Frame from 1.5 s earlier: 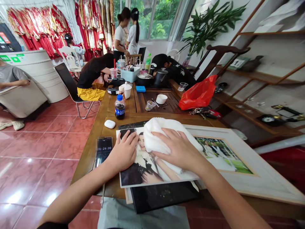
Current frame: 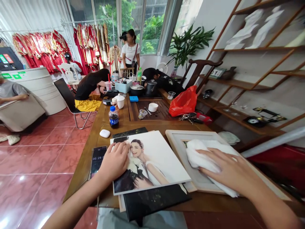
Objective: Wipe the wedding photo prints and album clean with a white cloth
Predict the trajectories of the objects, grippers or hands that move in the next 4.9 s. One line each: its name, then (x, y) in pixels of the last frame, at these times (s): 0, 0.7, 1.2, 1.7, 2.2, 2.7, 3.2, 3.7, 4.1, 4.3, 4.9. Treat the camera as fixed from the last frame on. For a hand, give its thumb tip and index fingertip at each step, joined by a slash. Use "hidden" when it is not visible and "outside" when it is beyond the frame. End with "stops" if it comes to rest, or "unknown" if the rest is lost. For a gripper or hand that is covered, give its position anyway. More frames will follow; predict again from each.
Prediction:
white cloth: (214, 162) (243, 172) (243, 172) (243, 172) (243, 172) (243, 172) (243, 172) (243, 172) (243, 172) (243, 172) (223, 164)
wedding photo print with white back and yellow stand: (147, 160) (148, 160) (148, 160) (157, 146) (177, 179) (159, 177) (152, 167) (151, 165) stops
left hand: (126, 154)/(130, 146) (115, 161)/(114, 158) (119, 162)/(114, 160) (114, 160)/(113, 147) (106, 183)/(112, 175) (113, 183)/(114, 188) (114, 173)/(115, 179) (115, 173)/(115, 176) (113, 172)/(116, 172) (111, 170)/(119, 167) (140, 156)/(140, 152)
right hand: (202, 164)/(197, 152) (170, 150)/(174, 157) (170, 149)/(170, 155) (200, 148)/(194, 145) (215, 175)/(201, 162) (191, 168)/(185, 163) (183, 158)/(169, 151) (179, 157)/(168, 152) (181, 157)/(170, 150) (192, 159)/(186, 145) (200, 164)/(203, 147)

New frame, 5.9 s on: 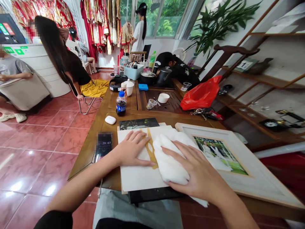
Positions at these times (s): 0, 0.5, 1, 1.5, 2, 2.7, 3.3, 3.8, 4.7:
white cloth: (176, 156) (170, 143) (178, 160) (171, 140) (179, 161) (168, 138) (160, 139) (171, 165) (171, 145)
left hand: (155, 167)/(152, 139) (157, 168)/(153, 138) (157, 168)/(153, 138) (156, 169)/(153, 139) (157, 168)/(152, 139) (156, 170)/(150, 132) (152, 166)/(143, 132) stops
right hand: (167, 177)/(162, 149) (157, 155)/(155, 134) (172, 182)/(164, 157) (159, 153)/(155, 133) (176, 184)/(165, 159) (159, 141)/(154, 127) (152, 157)/(142, 136) (170, 191)/(154, 165) (162, 158)/(156, 140)

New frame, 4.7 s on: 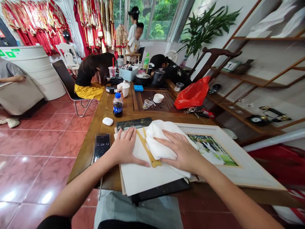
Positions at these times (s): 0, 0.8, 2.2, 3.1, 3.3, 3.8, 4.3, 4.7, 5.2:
white cloth: (167, 143) (167, 137) (163, 138) (175, 167) (176, 174) (151, 180) (188, 174) (148, 177) (185, 166)
left hand: (151, 166)/(138, 130) (150, 164)/(138, 130) (150, 164)/(139, 130) (148, 162)/(139, 131) (143, 148)/(138, 131) (138, 147)/(138, 131) (139, 145)/(138, 131) (136, 146)/(138, 131) (140, 144)/(138, 130)
right hand: (159, 157)/(153, 140) (158, 147)/(153, 131) (150, 144)/(146, 131) (168, 199)/(155, 168) (167, 208)/(155, 174) (146, 226)/(129, 186) (171, 193)/(165, 168) (138, 225)/(124, 183) (169, 178)/(164, 157)

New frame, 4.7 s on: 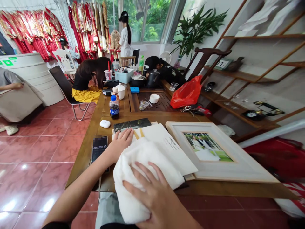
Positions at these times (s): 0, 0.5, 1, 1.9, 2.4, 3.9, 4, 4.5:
white cloth: (145, 177) (180, 164) (162, 159) (172, 149) (172, 151) (154, 151) (164, 148) (158, 145)
right hand: (136, 225)/(121, 184) (165, 177)/(160, 157) (148, 180)/(141, 158) (155, 156)/(154, 140) (155, 154)/(153, 140) (147, 169)/(140, 150) (147, 156)/(147, 140) (150, 160)/(144, 145)

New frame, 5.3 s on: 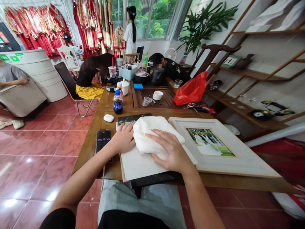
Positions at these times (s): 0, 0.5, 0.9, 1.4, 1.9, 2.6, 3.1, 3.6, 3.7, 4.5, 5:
white cloth: (156, 136) (158, 138) (169, 138) (170, 139) (162, 145) (151, 157) (172, 154) (153, 158) (151, 158) (150, 161) (189, 156)
right hand: (154, 152)/(146, 135) (157, 155)/(147, 138) (160, 146)/(156, 132) (164, 150)/(157, 138) (168, 164)/(155, 149) (140, 178)/(132, 154) (159, 168)/(155, 149) (144, 180)/(136, 157) (142, 181)/(132, 158) (141, 187)/(132, 162) (171, 164)/(171, 148)

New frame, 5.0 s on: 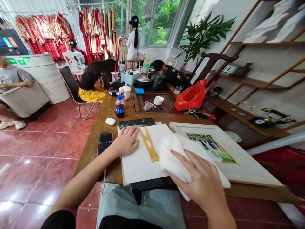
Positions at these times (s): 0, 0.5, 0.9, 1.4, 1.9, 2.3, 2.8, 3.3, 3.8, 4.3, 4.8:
white cloth: (190, 162) (157, 158) (180, 150) (169, 148) (162, 145) (170, 137) (158, 136) (168, 135) (187, 161) (167, 158) (157, 134)
right hand: (172, 169)/(172, 153) (145, 178)/(140, 157) (161, 156)/(162, 142) (155, 159)/(153, 143) (147, 158)/(144, 140) (155, 141)/(155, 128) (145, 145)/(142, 130) (154, 140)/(153, 128) (175, 173)/(169, 154) (155, 178)/(148, 156) (143, 140)/(141, 127)

